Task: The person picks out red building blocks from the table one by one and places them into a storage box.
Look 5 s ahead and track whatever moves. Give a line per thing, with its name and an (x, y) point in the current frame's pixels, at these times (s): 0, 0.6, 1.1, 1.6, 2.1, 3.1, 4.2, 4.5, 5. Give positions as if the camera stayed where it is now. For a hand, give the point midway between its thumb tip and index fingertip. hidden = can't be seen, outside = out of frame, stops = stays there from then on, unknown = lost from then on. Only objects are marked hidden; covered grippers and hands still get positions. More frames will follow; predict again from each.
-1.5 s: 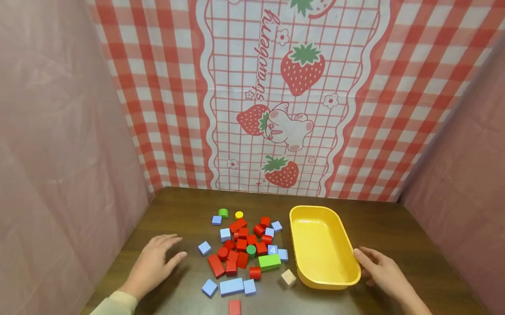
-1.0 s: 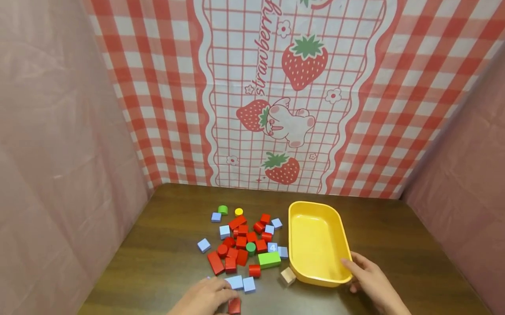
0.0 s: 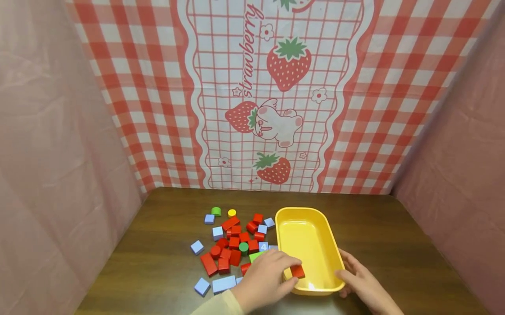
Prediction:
red cylinder block: (245, 269) (245, 269) (245, 269) (245, 269) (248, 269) (253, 270) (291, 268) (291, 267) (287, 273)
left hand: (303, 271) (304, 274) (304, 274) (305, 274) (287, 263) (265, 265) (297, 269) (298, 264) (248, 262)

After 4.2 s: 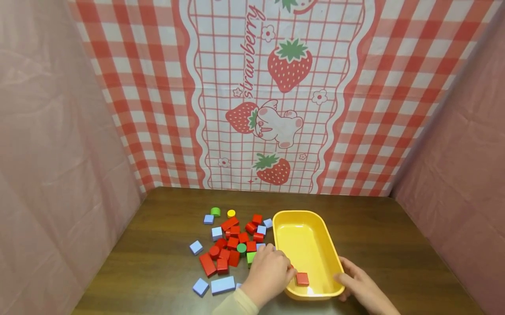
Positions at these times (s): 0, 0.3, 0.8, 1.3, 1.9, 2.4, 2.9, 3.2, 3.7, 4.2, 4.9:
red cube block: hidden hidden hidden (222, 262) (284, 257) (295, 267) (301, 269) stops
red triangular block: (234, 258) (234, 258) (234, 258) (234, 258) (234, 258) (234, 258) (234, 258) (234, 258) (236, 259) (237, 259) (271, 256)
left hand: (296, 270) (297, 265) (247, 263) (227, 258) (288, 257) (302, 267) (303, 270) (297, 262) (246, 258) (242, 257) (277, 256)

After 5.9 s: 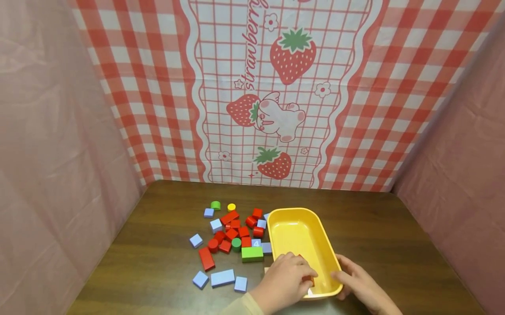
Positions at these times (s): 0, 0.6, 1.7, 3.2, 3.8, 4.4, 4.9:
long red rectangular block: (206, 258) (206, 258) (210, 257) (279, 244) (289, 241) stops
left hand: (319, 278) (317, 278) (219, 251) (289, 242) (291, 250) (284, 245) (243, 249)

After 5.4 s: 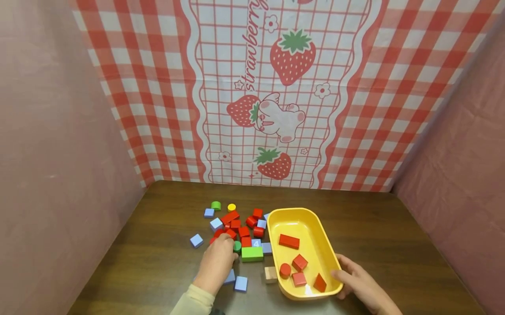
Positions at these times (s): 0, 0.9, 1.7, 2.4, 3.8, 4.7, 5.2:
red cube block: (231, 234) (232, 246) (230, 249) (249, 239) (281, 248) stops
red square block: hidden hidden hidden hidden (216, 252) (260, 255) (291, 278)
left hand: (240, 252) (240, 251) (237, 248) (257, 239) (225, 252) (267, 256) (300, 280)

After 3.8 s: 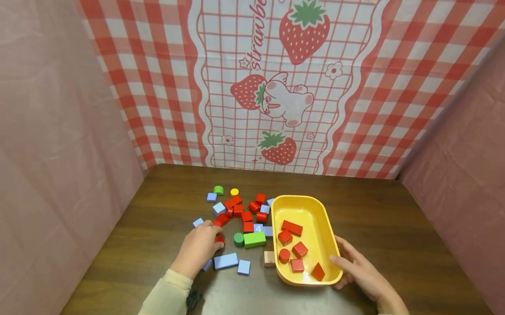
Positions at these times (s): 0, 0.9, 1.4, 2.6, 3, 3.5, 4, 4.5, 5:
red square block: (219, 239) (264, 244) (296, 266) (286, 267) stops
red cylinder block: (217, 226) (217, 226) (217, 226) hidden (217, 226) (229, 221) (292, 255) stops
left hand: (228, 239) (272, 244) (305, 268) (240, 221) (227, 226) (240, 222) (300, 254) stops

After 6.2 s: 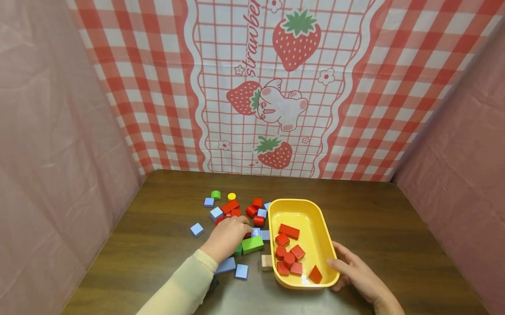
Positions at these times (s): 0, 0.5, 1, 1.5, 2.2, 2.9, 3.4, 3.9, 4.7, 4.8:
red cube block: (247, 234) (246, 233) (252, 227) (299, 248) (288, 240) (277, 234) stops
red wedge block: (219, 220) (219, 220) (219, 220) (219, 220) (219, 220) (224, 228) (224, 229) (239, 227) (293, 265) (293, 266)
left hand: (253, 234) (251, 237) (261, 229) (306, 247) (296, 239) (230, 231) (230, 232) (247, 230) (295, 270) (295, 271)

